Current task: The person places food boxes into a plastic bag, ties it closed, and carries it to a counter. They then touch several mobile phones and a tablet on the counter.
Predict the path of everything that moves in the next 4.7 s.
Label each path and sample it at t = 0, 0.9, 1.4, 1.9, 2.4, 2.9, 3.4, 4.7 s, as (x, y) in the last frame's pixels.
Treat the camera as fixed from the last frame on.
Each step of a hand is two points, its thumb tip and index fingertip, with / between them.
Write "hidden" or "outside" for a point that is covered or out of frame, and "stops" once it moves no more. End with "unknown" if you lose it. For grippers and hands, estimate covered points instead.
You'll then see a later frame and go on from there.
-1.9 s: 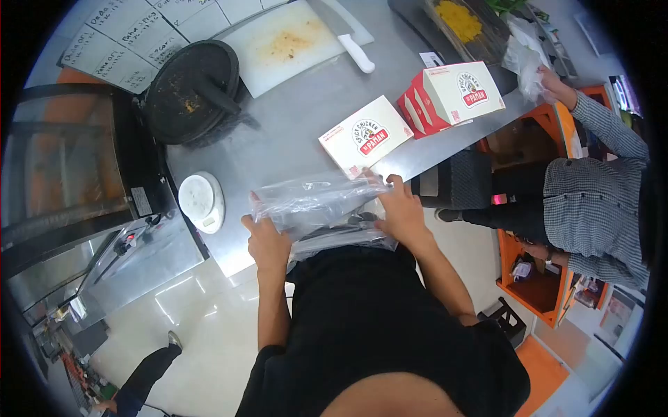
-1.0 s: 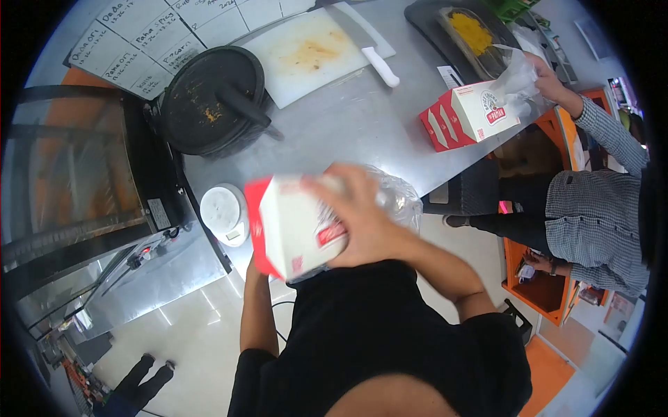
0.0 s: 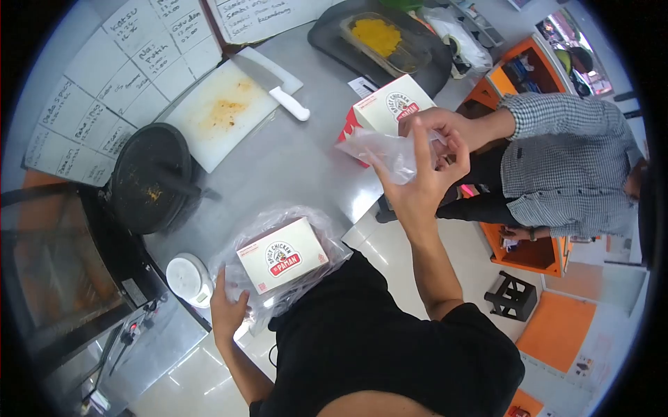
large clear plastic bag: (282, 263) (272, 265) (270, 262) (276, 261) (246, 282) (270, 276) (282, 270) (258, 232)
red and white food box: (394, 106) (394, 106) (394, 106) (390, 112) (283, 249) (273, 272) stops
small crumpled clear plastic piece: (388, 152) (218, 285) hidden hidden hidden hidden hidden hidden
left hand: (245, 293)/(223, 262) (233, 300)/(210, 269) (234, 276)/(208, 266) (238, 288)/(203, 270) (234, 293)/(210, 262) (238, 313)/(217, 279) (242, 323)/(216, 284) (307, 237)/(313, 226)
right hand: (388, 157)/(410, 126) (240, 288)/(232, 285) (250, 285)/(246, 276) (413, 125)/(362, 92) (315, 278)/(250, 215) (283, 300)/(239, 269) (345, 206)/(335, 196) (319, 238)/(314, 232)

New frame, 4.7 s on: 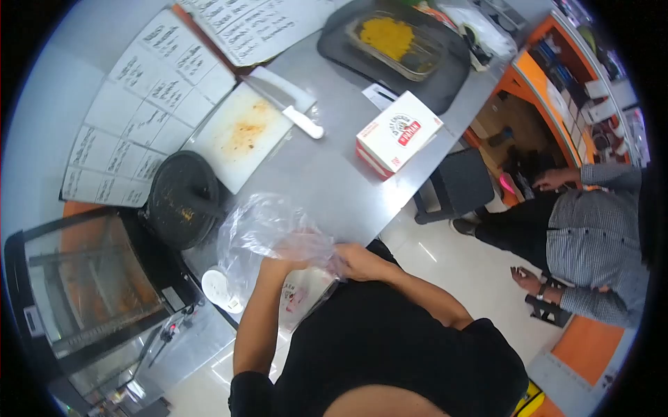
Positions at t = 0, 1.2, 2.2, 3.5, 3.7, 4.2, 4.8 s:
large clear plastic bag: (277, 250) (269, 279) (225, 346) (256, 330) (247, 315) (244, 316) (224, 382)
red and white food box: (400, 131) (376, 136) (267, 334) (266, 303) stops
red and white food box: (372, 163) (372, 163) (372, 163) (372, 163) (372, 163) (381, 142) (165, 326)
left hand: (321, 255)/(328, 244) (236, 339)/(225, 325) (191, 385)/(185, 362) outside outside/(207, 416) outside/(171, 393) (207, 409)/(166, 354)
right hand: (334, 255)/(331, 248) (407, 161)/(371, 100) (293, 339)/(246, 311) (362, 335)/(373, 285) (337, 267)/(295, 237) (414, 160)/(373, 114) (201, 397)/(135, 306)

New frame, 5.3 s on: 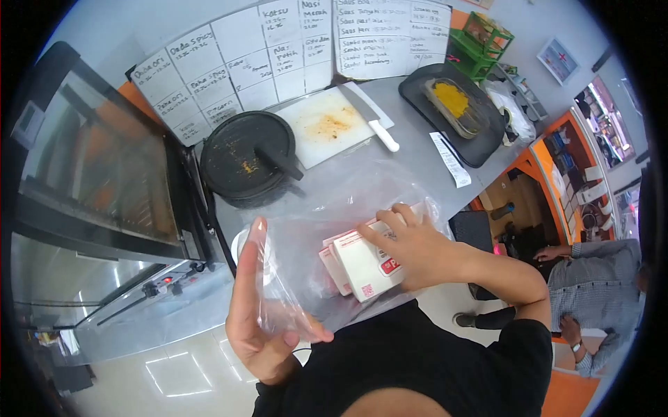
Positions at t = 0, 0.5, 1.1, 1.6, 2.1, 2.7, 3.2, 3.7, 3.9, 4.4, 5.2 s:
large clear plastic bag: (339, 250) (418, 228) (454, 182) (425, 207) (414, 246) (417, 232) (425, 221) (436, 215) (443, 215) (456, 215) (457, 160)
red and white food box: hidden hidden hidden hidden hidden hidden (448, 195) (461, 207) (465, 209) (474, 208) (481, 187)
red and white food box: hidden hidden hidden hidden hidden hidden (423, 205) (427, 212) (435, 217) (449, 222) (444, 185)
red and white food box: (334, 266) hidden hidden hidden hidden hidden (452, 203) (453, 202) (464, 206) (476, 210) (475, 159)
red and white food box: (376, 255) (379, 236) (379, 236) (379, 236) (379, 236) (401, 240) (389, 230) (397, 210) (413, 220) (428, 226) (419, 150)
left hand: (299, 324)/(244, 236) (317, 332)/(229, 253) (469, 239)/(466, 192) (453, 269)/(466, 235) (403, 251)/(380, 209) (415, 222)/(395, 214) (492, 198)/(451, 202) (427, 164)/(412, 188) (493, 186)/(458, 202) (500, 194)/(470, 208) (428, 75)/(426, 101)
right hand: (405, 278)/(363, 221) (508, 212)/(520, 187) (508, 221)/(516, 213) (398, 264)/(381, 249) (456, 227)/(424, 211) (443, 167)/(415, 175) (420, 210)/(401, 215) (439, 184)/(424, 184) (426, 178)/(415, 186) (436, 177)/(416, 176) (473, 182)/(458, 158)

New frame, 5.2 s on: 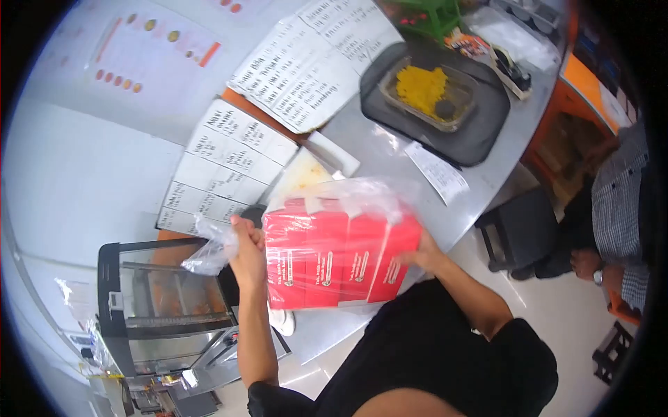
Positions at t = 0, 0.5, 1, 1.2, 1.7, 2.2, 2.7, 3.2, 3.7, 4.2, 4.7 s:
large clear plastic bag: (334, 250) (338, 270) (344, 238) (331, 261) (304, 256) (335, 276) (347, 299) (353, 297) (355, 266) (360, 248) (365, 261)
red and white food box: (397, 259) (426, 282) (440, 249) (428, 250) (393, 252) (430, 268) (419, 300) (425, 302) hidden hidden hidden
red and white food box: (363, 259) (394, 275) (398, 245) (387, 246) (357, 250) (388, 272) (392, 299) (393, 300) hidden hidden hidden
red and white food box: (329, 259) (359, 265) (344, 241) (336, 244) (313, 252) (341, 275) (360, 300) (354, 295) hidden hidden hidden
red and white food box: (287, 261) (310, 256) (282, 244) (319, 261) (254, 255) (276, 278) (307, 295) (302, 288) (355, 259) (352, 250) (355, 257)
left hand: (233, 213)/(249, 234) (229, 232)/(254, 263) (198, 184)/(218, 214) (236, 247)/(260, 273) (156, 215)/(191, 246) (168, 280)/(202, 305) (239, 307)/(251, 321) (205, 260)/(224, 283) (328, 254)/(331, 268) (336, 275)/(322, 265) (336, 266)/(333, 262)
right hand: (394, 248)/(388, 210) (394, 249)/(368, 248) (440, 290)/(458, 200) (407, 258)/(372, 248) (427, 265)/(388, 209) (386, 231)/(359, 238) (385, 252)/(361, 260) (429, 264)/(394, 254) (404, 265)/(397, 223) (337, 273)/(335, 261) (490, 170)/(509, 159)

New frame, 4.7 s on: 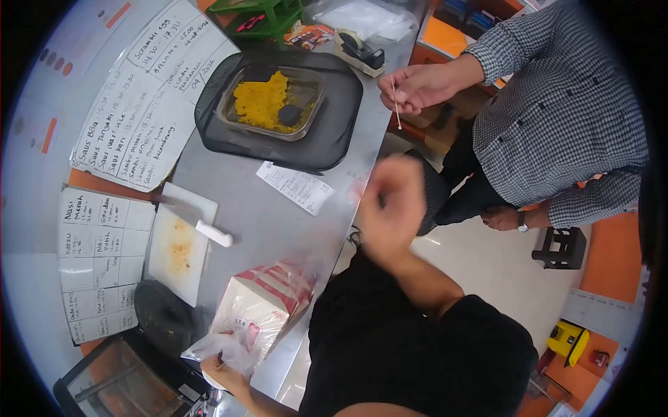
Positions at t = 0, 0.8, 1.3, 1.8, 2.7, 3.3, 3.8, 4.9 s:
large clear plastic bag: (259, 318) (248, 322) (237, 336) (229, 337) (228, 332) (228, 328) (224, 332) (228, 329)
thin white cable tie: (397, 104) (280, 313) (204, 360) (185, 352) (191, 351) (186, 355) (188, 354) (196, 350)
left hand: (235, 335)/(231, 334) (238, 343)/(227, 334) (234, 346)/(226, 334) (241, 350)/(224, 336) (234, 352)/(232, 345) (221, 344)/(209, 336) (229, 342)/(223, 340) (233, 339)/(225, 337)
right hand: (352, 188)/(373, 168) (320, 250)/(316, 246) (229, 335)/(229, 332) (229, 330)/(230, 330) (223, 337)/(217, 330) (230, 341)/(223, 336) (230, 338)/(225, 334) (235, 337)/(227, 333)

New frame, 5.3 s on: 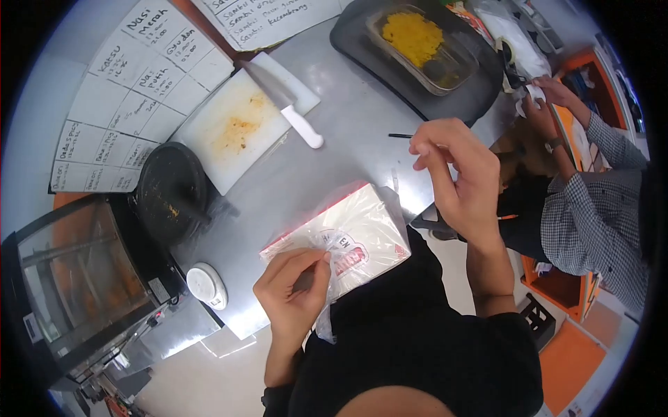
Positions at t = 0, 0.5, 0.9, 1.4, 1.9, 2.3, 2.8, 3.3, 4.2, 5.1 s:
large clear plastic bag: (336, 245) (321, 247) (325, 251) (333, 248) (331, 237) (343, 256) (327, 228) (390, 172) (417, 159) (409, 159)
red and white food box: (337, 245) (337, 245) (337, 245) (337, 245) (334, 231) (342, 247) (325, 221) (392, 163) (413, 150) (448, 174)
left hand: (322, 256)/(318, 250) (323, 258)/(317, 249) (322, 257)/(316, 254) (322, 252)/(322, 244) (328, 241)/(331, 216) (314, 240)/(315, 209) (277, 228)/(280, 214) (335, 195)/(344, 170) (420, 219)/(364, 167) (358, 150)/(338, 116)
right hand: (424, 156)/(414, 142) (350, 257)/(341, 247) (350, 242)/(339, 233) (355, 232)/(345, 225) (374, 274)/(391, 199) (376, 273)/(387, 194) (416, 226)/(399, 172) (443, 147)/(421, 139) (472, 174)/(467, 163) (411, 98)/(408, 88)

